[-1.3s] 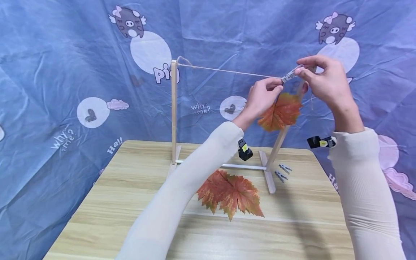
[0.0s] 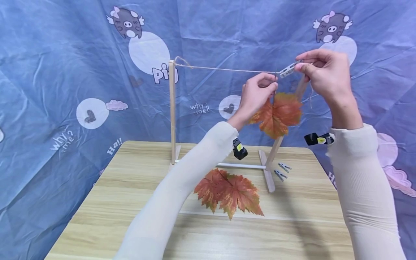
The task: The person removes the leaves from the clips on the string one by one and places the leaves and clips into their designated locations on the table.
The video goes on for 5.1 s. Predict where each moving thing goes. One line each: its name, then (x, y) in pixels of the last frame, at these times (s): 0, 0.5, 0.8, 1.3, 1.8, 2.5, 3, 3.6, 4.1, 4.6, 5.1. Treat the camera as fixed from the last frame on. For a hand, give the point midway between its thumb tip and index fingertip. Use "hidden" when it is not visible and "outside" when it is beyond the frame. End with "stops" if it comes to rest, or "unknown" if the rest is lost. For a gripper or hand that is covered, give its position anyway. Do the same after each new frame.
orange maple leaf: (276, 115) (273, 112) (266, 114) (256, 115) (247, 126) (234, 135) (225, 144) (218, 155) (215, 167) (214, 177) (214, 188)
light gray clothespin: (289, 69) (291, 66) (291, 67) (290, 67) (288, 79) (279, 100) (278, 112) (276, 126) (276, 139) (278, 151) (283, 157)
left hand: (284, 80) (280, 81) (273, 81) (264, 82) (251, 91) (232, 103) (221, 113) (211, 128) (204, 141) (200, 153) (199, 165)
right hand: (303, 60) (306, 56) (307, 57) (302, 61) (300, 73) (290, 96) (289, 112) (285, 125) (284, 138) (286, 152) (292, 157)

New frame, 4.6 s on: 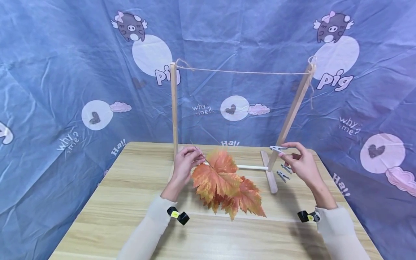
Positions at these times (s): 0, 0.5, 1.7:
orange maple leaf: (216, 176) (216, 186) (213, 195)
light gray clothespin: (279, 149) (285, 155) (296, 169)
left hand: (202, 152) (201, 164) (197, 179)
right hand: (287, 150) (293, 155) (304, 172)

